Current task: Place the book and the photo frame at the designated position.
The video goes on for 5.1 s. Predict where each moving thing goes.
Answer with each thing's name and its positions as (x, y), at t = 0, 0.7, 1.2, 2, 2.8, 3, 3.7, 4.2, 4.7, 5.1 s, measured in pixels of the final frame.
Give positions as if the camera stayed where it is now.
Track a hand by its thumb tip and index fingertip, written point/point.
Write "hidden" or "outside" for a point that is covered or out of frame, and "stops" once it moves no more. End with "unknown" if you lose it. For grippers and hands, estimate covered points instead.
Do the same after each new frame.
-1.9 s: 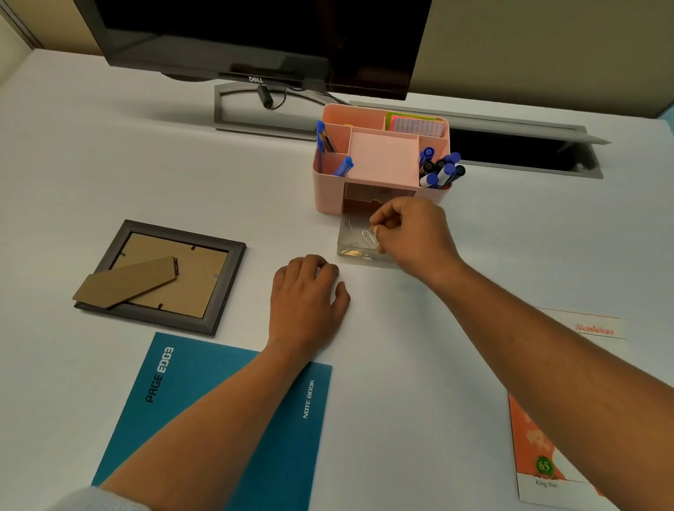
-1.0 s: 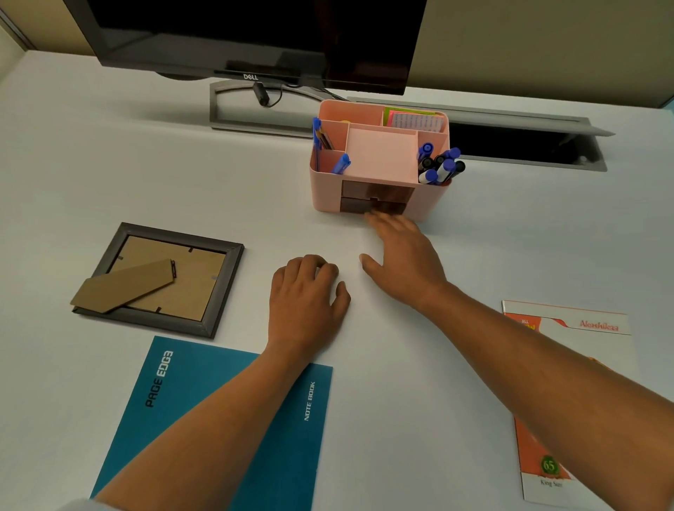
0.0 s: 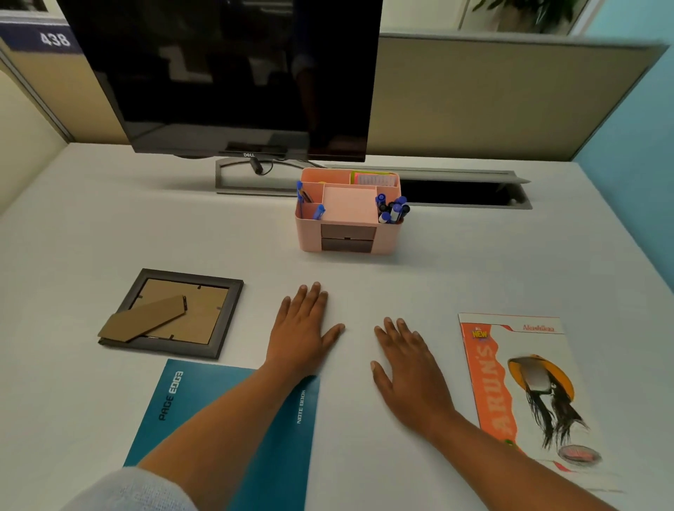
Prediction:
orange and white illustrated book: (529, 390) (529, 390) (508, 400) (579, 298) (569, 287) (567, 286) (553, 275) stops
teal notebook: (223, 443) (223, 443) (223, 443) (223, 443) (223, 443) (223, 443) (223, 443) (223, 443) (247, 440) (242, 408)
left hand: (340, 320)/(322, 286) (477, 399)/(445, 376) (491, 385)/(492, 392) (585, 326)/(552, 293) (568, 342)/(557, 316) (564, 339)/(554, 319) (564, 378)/(554, 344) (271, 426)/(249, 400) (171, 441)/(139, 439) (163, 383)/(185, 391)
right hand: (376, 359)/(378, 323) (561, 389)/(579, 374) (554, 407)/(559, 400) (655, 312)/(640, 310) (611, 345)/(624, 319) (616, 342)/(622, 319) (621, 377)/(618, 354) (410, 397)/(407, 379) (310, 433)/(319, 390) (319, 424)/(336, 373)

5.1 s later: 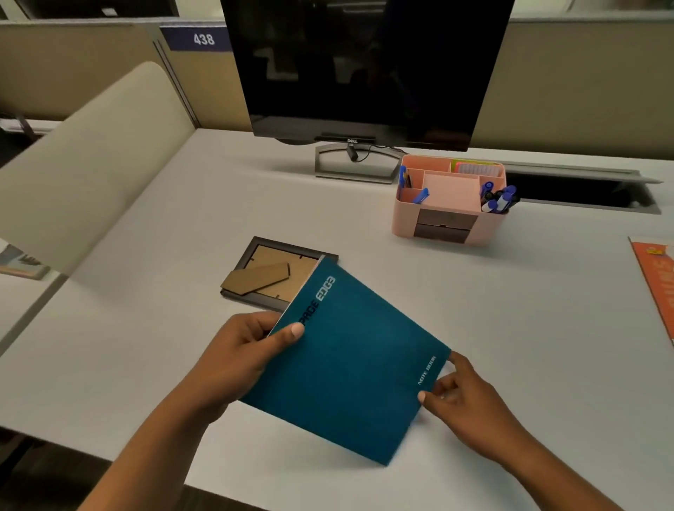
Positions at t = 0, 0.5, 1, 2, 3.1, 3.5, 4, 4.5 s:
teal notebook: (348, 360) (601, 293) outside outside outside outside stops
dark photo frame: (278, 273) (278, 273) (278, 273) (278, 273) (278, 273) (278, 273) (278, 273) (294, 277)
left hand: (303, 318)/(315, 330) (515, 178)/(543, 211) outside/(664, 347) outside outside/(673, 301) (638, 354)/(599, 294) (457, 368)/(442, 311) (298, 323)/(303, 245)
right hand: (416, 390)/(432, 348) outside outside outside outside outside (525, 385)/(512, 353) (393, 364)/(387, 333)

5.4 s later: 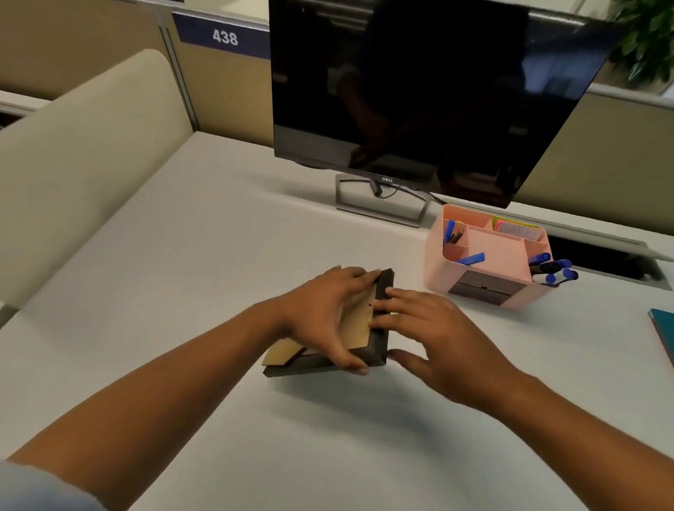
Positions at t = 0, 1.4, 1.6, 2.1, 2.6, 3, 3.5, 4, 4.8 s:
dark photo frame: (339, 327) (344, 327) (331, 297) (271, 230) (255, 217) (243, 217) (229, 213) stops
left hand: (369, 365)/(381, 272) (315, 341)/(322, 336) (287, 313)/(294, 306) (249, 223)/(249, 213) (237, 209)/(237, 199) (228, 210)/(226, 201) (213, 205)/(209, 197) (209, 207)/(206, 197) (208, 208)/(205, 197)
right hand: (385, 355)/(366, 318) (360, 358)/(354, 302) (430, 364)/(434, 332) (464, 393)/(488, 381) (464, 384)/(486, 377) (460, 377)/(475, 374) (449, 384)/(470, 371) (448, 384)/(472, 372) (452, 389)/(482, 378)

